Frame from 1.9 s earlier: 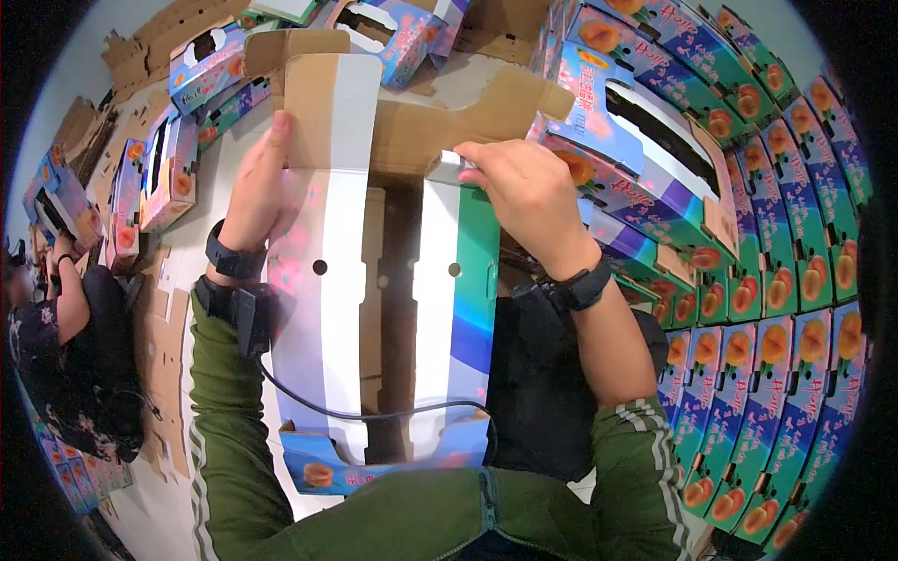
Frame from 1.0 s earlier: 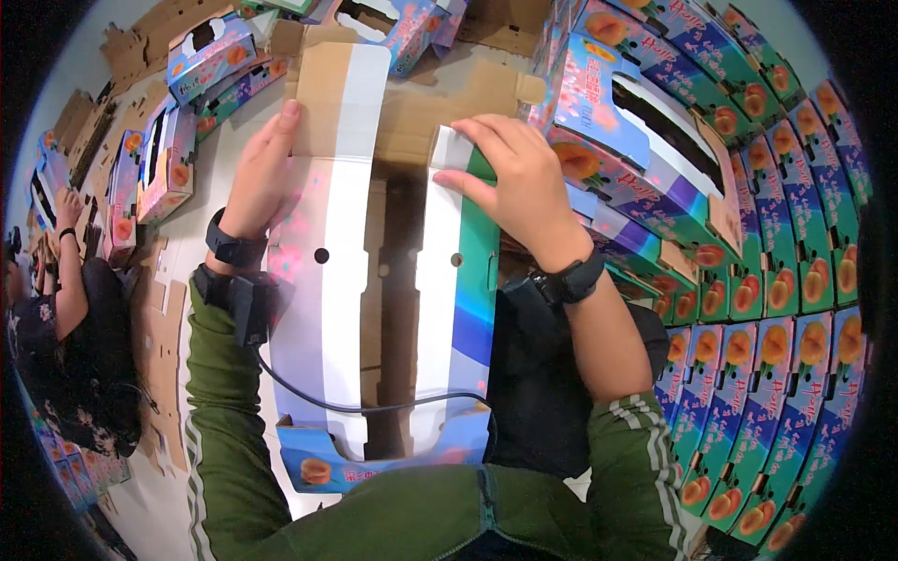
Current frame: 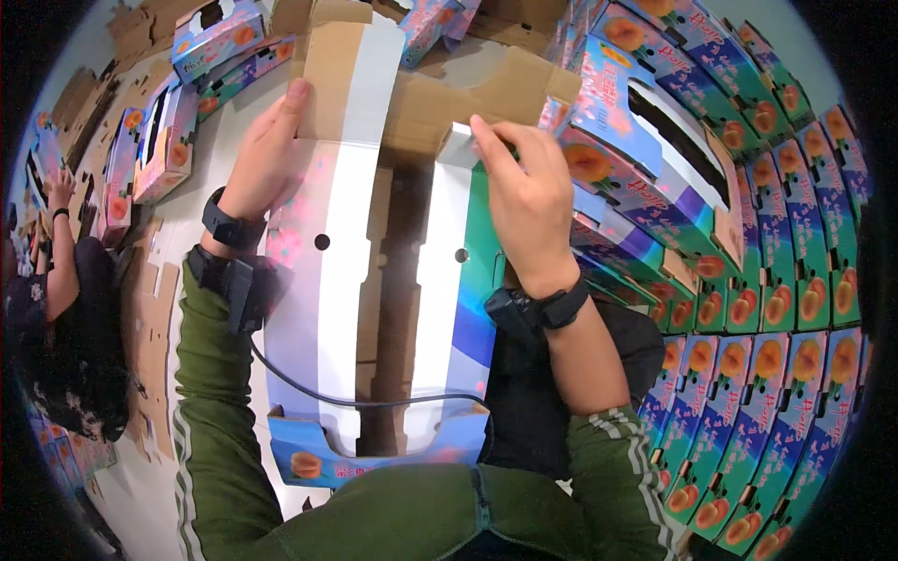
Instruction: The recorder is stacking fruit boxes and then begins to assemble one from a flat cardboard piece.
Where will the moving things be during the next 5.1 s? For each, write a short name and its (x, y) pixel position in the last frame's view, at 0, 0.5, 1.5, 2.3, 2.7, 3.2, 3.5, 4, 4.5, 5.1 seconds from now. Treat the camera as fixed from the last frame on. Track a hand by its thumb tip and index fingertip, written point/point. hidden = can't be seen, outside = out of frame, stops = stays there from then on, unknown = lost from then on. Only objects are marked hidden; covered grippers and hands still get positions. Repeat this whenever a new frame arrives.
peach-print fruit box with folding end flaps: (386, 273) (389, 275) (384, 279) (386, 276) (396, 265) (404, 263) (403, 264) (394, 268) (392, 275) (404, 272)
left hand: (297, 84)/(328, 92) (311, 88)/(332, 94) (315, 88)/(335, 95) (353, 106)/(331, 106) (337, 125)/(285, 126) (477, 154)/(503, 137) (465, 155)/(486, 145) (471, 164)/(488, 142) (455, 177)/(466, 145) (450, 160)/(503, 138)
right hand: (490, 157)/(487, 117) (428, 194)/(474, 130) (457, 171)/(473, 147) (436, 169)/(469, 163) (504, 159)/(505, 146) (507, 162)/(520, 147) (519, 184)/(522, 162) (463, 217)/(490, 186) (462, 218)/(473, 175) (468, 216)/(482, 170)

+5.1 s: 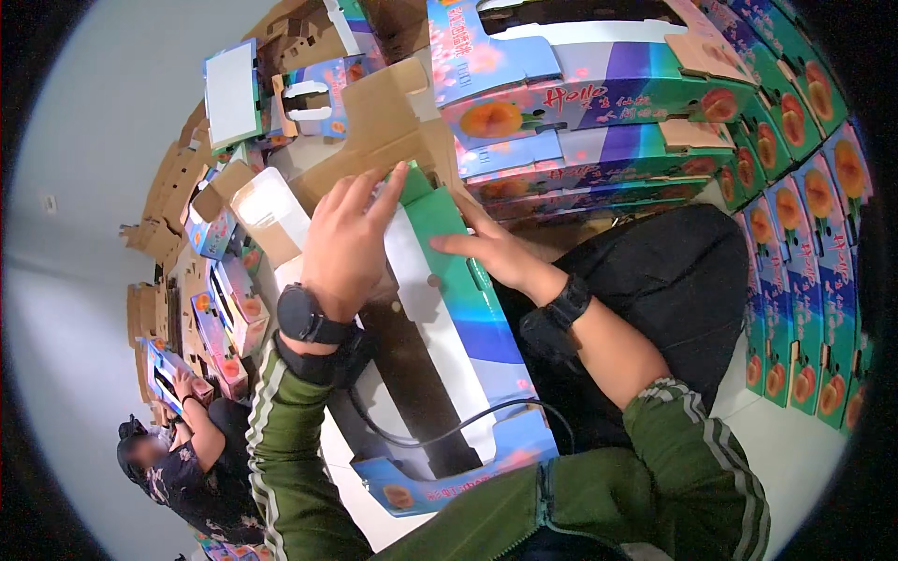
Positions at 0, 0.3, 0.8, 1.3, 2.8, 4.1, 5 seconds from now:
left hand: (379, 217)/(400, 170) (371, 214)/(396, 160) (383, 211)/(398, 166) (375, 238)/(401, 203) (335, 268)/(275, 228) (311, 258)/(290, 217) (295, 237)/(287, 219)
right hand: (436, 242)/(434, 191) (438, 236)/(431, 191) (442, 236)/(431, 191) (437, 240)/(430, 198) (299, 237)/(248, 235) (314, 220)/(300, 219) (338, 219)/(323, 206)

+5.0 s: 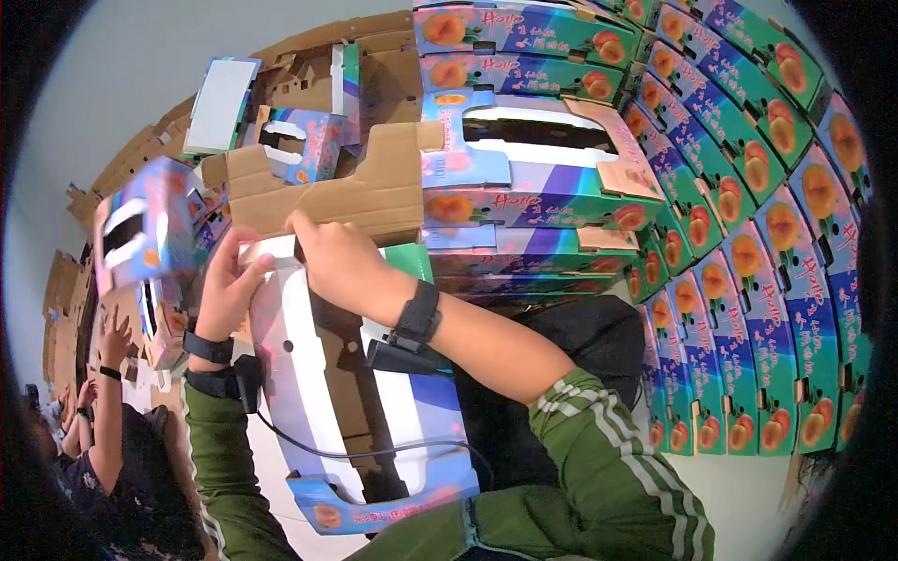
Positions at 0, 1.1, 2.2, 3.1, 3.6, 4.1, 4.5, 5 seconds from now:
peach-print fruit box with folding end flaps: (354, 358) (353, 363) (351, 383) (353, 387) (352, 391) (355, 391) (352, 379) (401, 298)
left hand: (269, 259)/(265, 241) (283, 284)/(283, 260) (257, 364)/(241, 355) (251, 349)/(237, 330) (254, 357)/(272, 341) (265, 353)/(279, 338) (259, 369)/(259, 327) (211, 403)/(234, 261)
right hand: (311, 255)/(301, 240) (329, 273)/(330, 269) (427, 339)/(409, 304) (427, 337)/(415, 294) (426, 338)/(419, 294) (418, 324)/(409, 310) (439, 330)/(422, 303) (585, 269)/(537, 237)

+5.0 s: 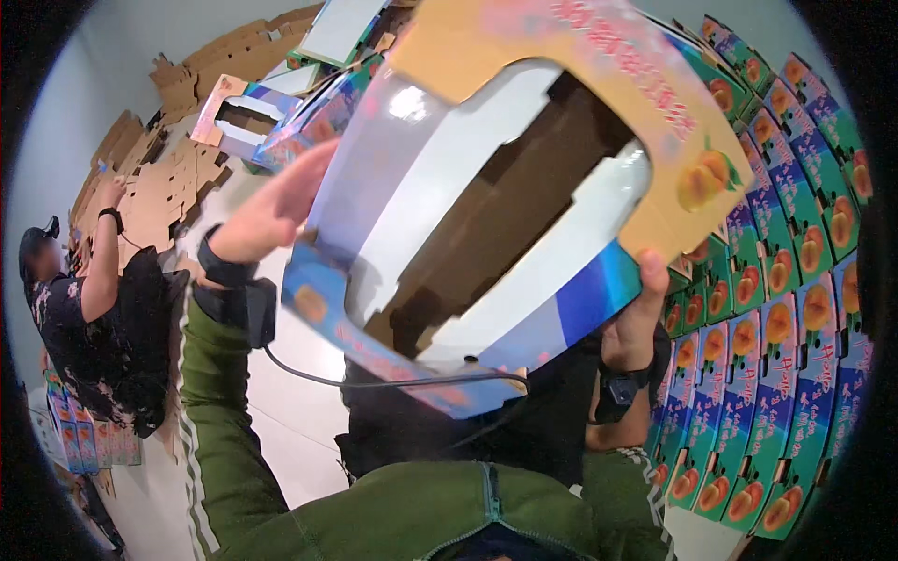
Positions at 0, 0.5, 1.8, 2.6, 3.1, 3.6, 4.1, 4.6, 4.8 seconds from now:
peach-print fruit box with folding end flaps: (498, 210) (484, 202) (563, 155) (560, 105) (579, 186) (701, 42) (793, 63) hidden hidden
left hand: (286, 233)/(345, 136) (317, 272)/(336, 197) (412, 149)/(444, 150) (362, 121)/(407, 111) (393, 105)/(437, 128) (383, 105)/(441, 104) (509, 283)/(515, 287) (501, 274)/(511, 281) (502, 275)/(512, 282)
right hand: (650, 250)/(614, 217) (560, 332)/(571, 268) (636, 334)/(643, 220) (640, 232)/(613, 196) (718, 269)/(695, 255) unknown

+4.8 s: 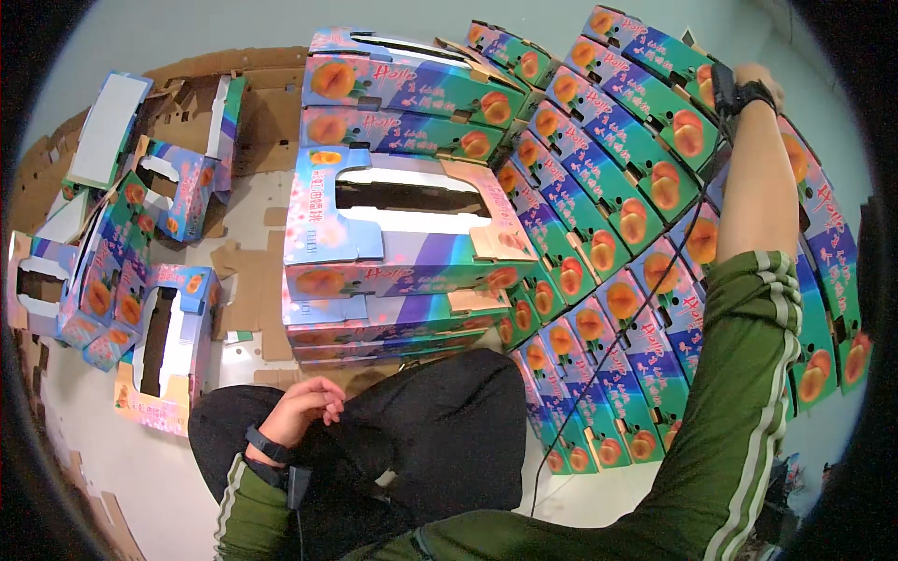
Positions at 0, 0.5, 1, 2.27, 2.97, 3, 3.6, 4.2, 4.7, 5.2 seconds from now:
peach-print fruit box with folding end flaps: (659, 49) (641, 42) (642, 42) (661, 48) hidden hidden hidden hidden hidden hidden
left hand: (327, 395)/(340, 396) (331, 396)/(340, 399) (330, 400)/(339, 401) (329, 329)/(282, 250) (314, 325)/(274, 282) (310, 326)/(273, 283) (330, 328)/(287, 295) (312, 346)/(283, 284) (245, 154)/(279, 170) (253, 148)/(298, 169)
right hand: (743, 68)/(757, 77) (684, 87)/(692, 34) (694, 85)/(693, 35) (516, 255)/(526, 249) (484, 311)/(526, 264) (483, 311)/(524, 264) (484, 309)/(508, 287) (494, 306)/(510, 276) (524, 178)/(503, 180) (519, 171)/(486, 179)

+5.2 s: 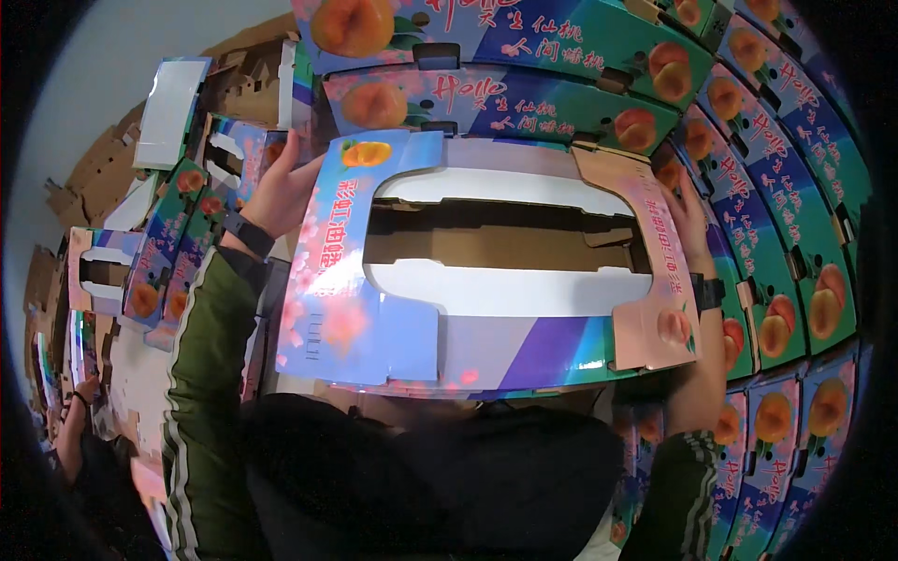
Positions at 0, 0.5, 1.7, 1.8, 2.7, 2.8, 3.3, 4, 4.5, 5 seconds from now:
peach-print fruit box with blue and yellow ends: hidden hidden (141, 310) (111, 360) outside outside (644, 366) (516, 206) (506, 212) (520, 204)
left hand: (285, 131)/(356, 151) (281, 218)/(316, 231) (95, 347)/(117, 332) (57, 364)/(88, 339) outside outside unknown
right hand: (684, 169)/(637, 172) (705, 245)/(667, 233) (608, 434)/(604, 431) (611, 434)/(607, 431) outside/(482, 548) outside/(510, 558) (813, 420)/(797, 346) (760, 304)/(725, 275) (734, 302)/(729, 292) (773, 388)/(780, 349)

